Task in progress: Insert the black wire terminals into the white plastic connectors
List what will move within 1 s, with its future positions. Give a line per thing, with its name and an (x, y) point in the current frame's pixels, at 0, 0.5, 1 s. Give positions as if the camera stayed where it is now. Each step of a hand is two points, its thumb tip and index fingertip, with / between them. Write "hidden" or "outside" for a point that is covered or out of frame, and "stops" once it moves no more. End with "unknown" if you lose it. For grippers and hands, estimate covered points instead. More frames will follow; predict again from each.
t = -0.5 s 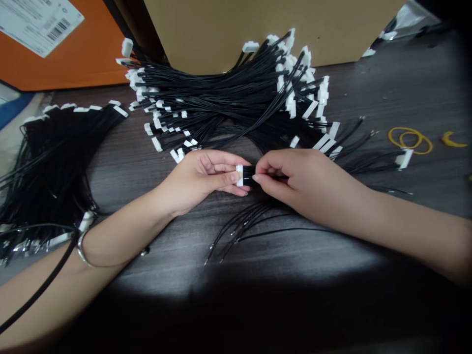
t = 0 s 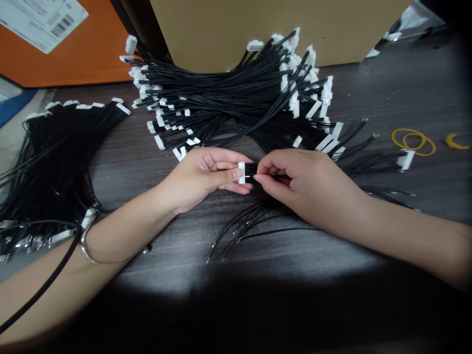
white plastic connector with black wires: (243, 173) (242, 176) (235, 166)
left hand: (250, 174)/(255, 165) (250, 176)/(253, 166) (246, 165)/(249, 155)
right hand: (259, 178)/(261, 182) (256, 179)/(257, 185) (287, 182)/(289, 173)

